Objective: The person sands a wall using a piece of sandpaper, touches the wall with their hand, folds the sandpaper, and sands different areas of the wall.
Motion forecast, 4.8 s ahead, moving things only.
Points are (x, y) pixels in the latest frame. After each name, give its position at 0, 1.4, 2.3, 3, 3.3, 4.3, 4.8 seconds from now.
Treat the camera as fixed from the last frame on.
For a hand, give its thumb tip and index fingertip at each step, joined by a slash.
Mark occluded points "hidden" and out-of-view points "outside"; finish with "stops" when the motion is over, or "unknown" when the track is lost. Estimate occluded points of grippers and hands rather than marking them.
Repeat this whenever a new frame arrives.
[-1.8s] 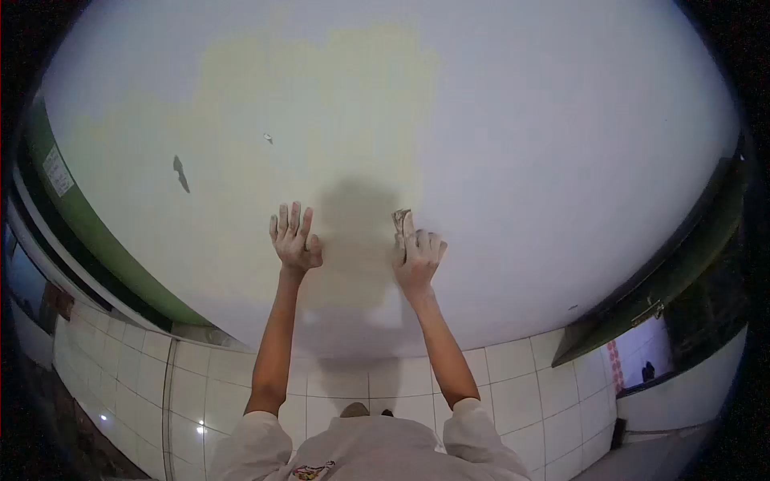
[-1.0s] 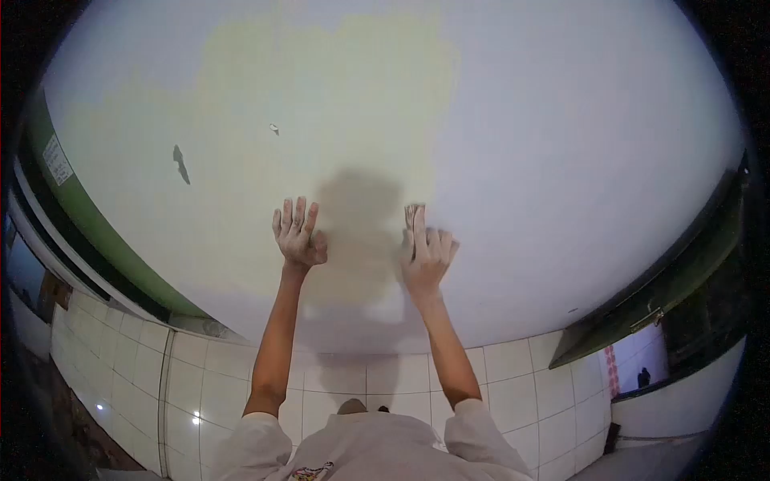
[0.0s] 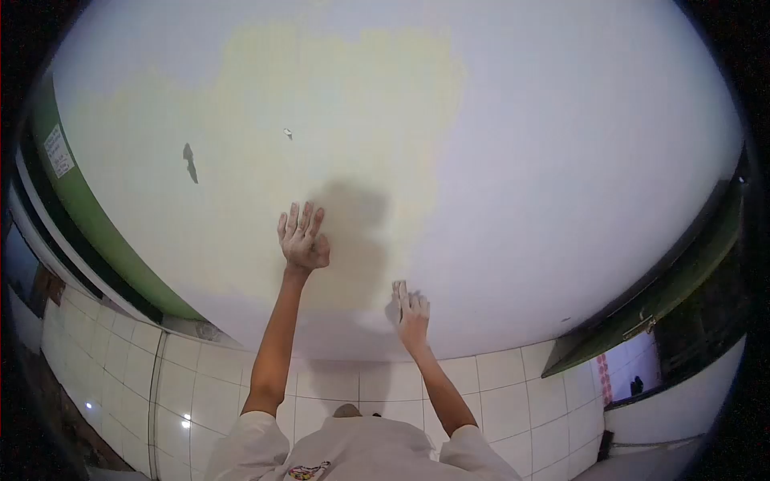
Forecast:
folded piece of sandpaper: (398, 291) (405, 250) (402, 255) (418, 200) (397, 284) (389, 295) (420, 208)
right hand: (402, 303)/(407, 283) (402, 262)/(411, 241) (400, 269)/(408, 249) (418, 224)/(427, 199) (397, 295)/(402, 274) (390, 304)/(393, 286) (414, 230)/(424, 208)

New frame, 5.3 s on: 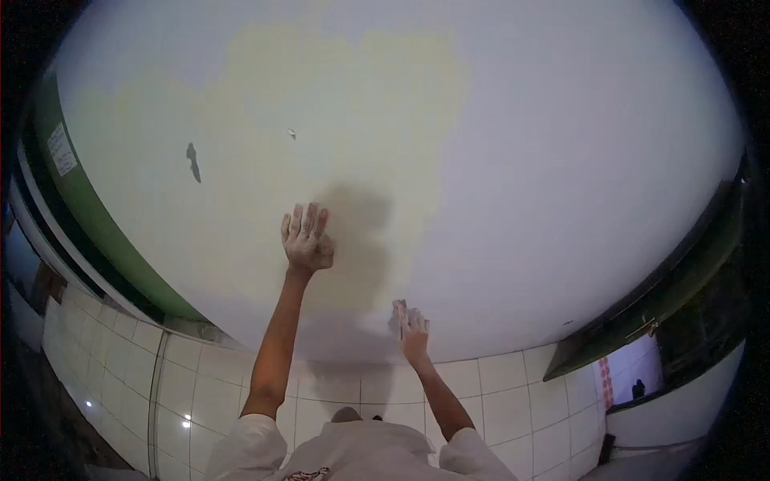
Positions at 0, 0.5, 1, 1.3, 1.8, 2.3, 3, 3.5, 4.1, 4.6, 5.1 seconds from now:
folded piece of sandpaper: (399, 309) (420, 200) (388, 321) (418, 231) (386, 312) (425, 220) (408, 270) (395, 306) (404, 284) (479, 213) (418, 239)
right hand: (403, 319)/(403, 302) (418, 220)/(426, 194) (393, 333)/(391, 313) (410, 255)/(424, 225) (390, 325)/(388, 305) (420, 244)/(432, 220) (409, 290)/(416, 269) (394, 319)/(398, 300) (407, 282)/(406, 283) (477, 235)/(472, 221) (418, 253)/(430, 234)

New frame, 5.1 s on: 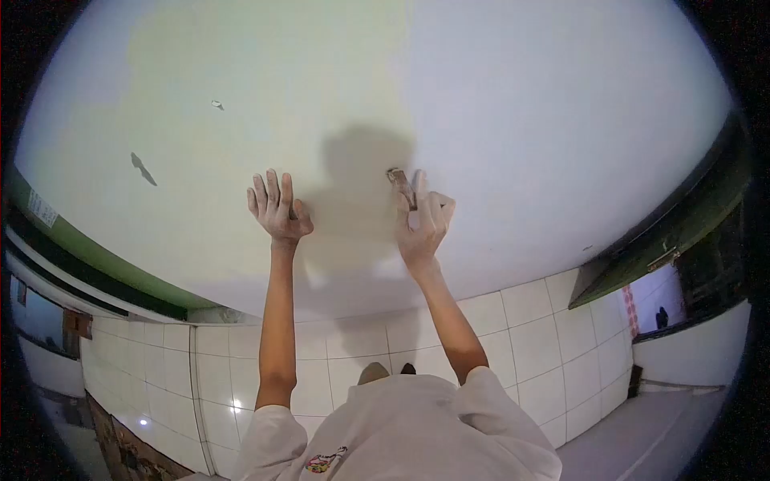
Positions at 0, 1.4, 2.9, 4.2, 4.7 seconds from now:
folded piece of sandpaper: (399, 183) (402, 230) (396, 228) (398, 232) (405, 248)
right hand: (403, 199)/(412, 175) (401, 224)/(398, 228) (394, 229)/(390, 235) (397, 227)/(392, 230) (406, 241)/(401, 245)

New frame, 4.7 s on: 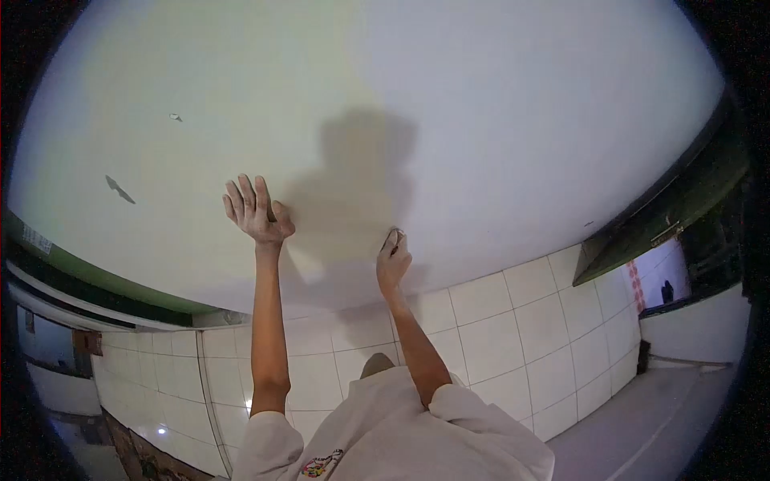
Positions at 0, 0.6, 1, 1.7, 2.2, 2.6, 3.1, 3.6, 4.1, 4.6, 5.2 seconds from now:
folded piece of sandpaper: (393, 238) (392, 230) (379, 208) (382, 222) (383, 223) (373, 197) (395, 234) (367, 202) (389, 215) (393, 224) (371, 200)
right hand: (394, 231)/(390, 235) (389, 225)/(390, 223) (385, 198)/(381, 205) (388, 214)/(384, 214) (383, 218)/(388, 213) (374, 195)/(376, 197) (396, 230)/(399, 225) (369, 196)/(372, 199) (398, 210)/(392, 210) (395, 220)/(394, 219) (372, 194)/(374, 201)

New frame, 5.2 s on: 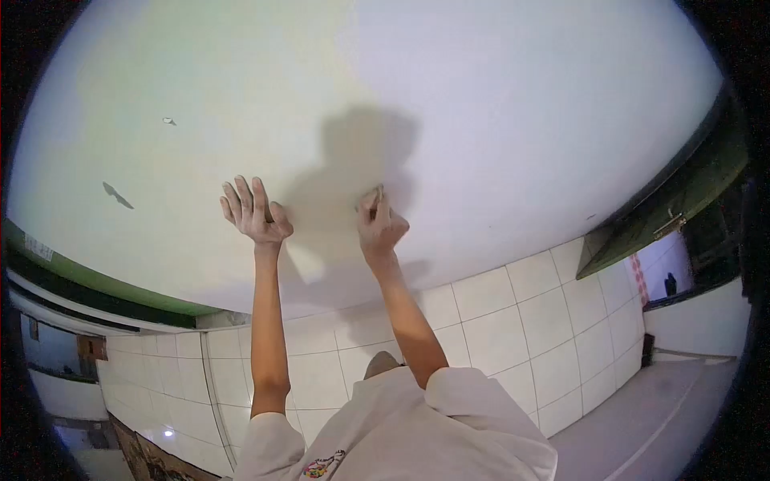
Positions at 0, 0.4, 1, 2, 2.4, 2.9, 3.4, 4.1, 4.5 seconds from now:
folded piece of sandpaper: (371, 198) (393, 235) (392, 239) (385, 233) (372, 218) (370, 213) (389, 254) (375, 224) (375, 221)
right hand: (372, 193)/(374, 200) (396, 230)/(397, 231) (392, 237)/(400, 232) (387, 226)/(392, 223) (371, 217)/(380, 207) (371, 210)/(374, 205) (387, 250)/(397, 246) (371, 225)/(380, 215) (369, 223)/(380, 216)

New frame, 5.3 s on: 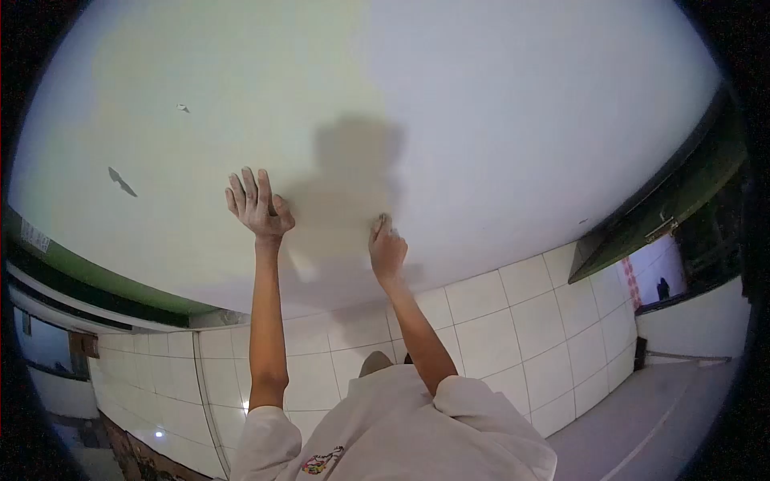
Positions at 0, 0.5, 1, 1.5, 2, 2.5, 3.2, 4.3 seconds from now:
folded piece of sandpaper: (380, 225) (370, 193) (388, 242) (374, 216) (376, 198) (388, 249) (391, 253) (354, 223)
right hand: (378, 223)/(385, 217) (367, 198)/(373, 185) (387, 239)/(396, 232) (371, 215)/(378, 205) (374, 200)/(376, 195) (392, 250)/(393, 241) (392, 250)/(395, 244) (357, 221)/(362, 219)

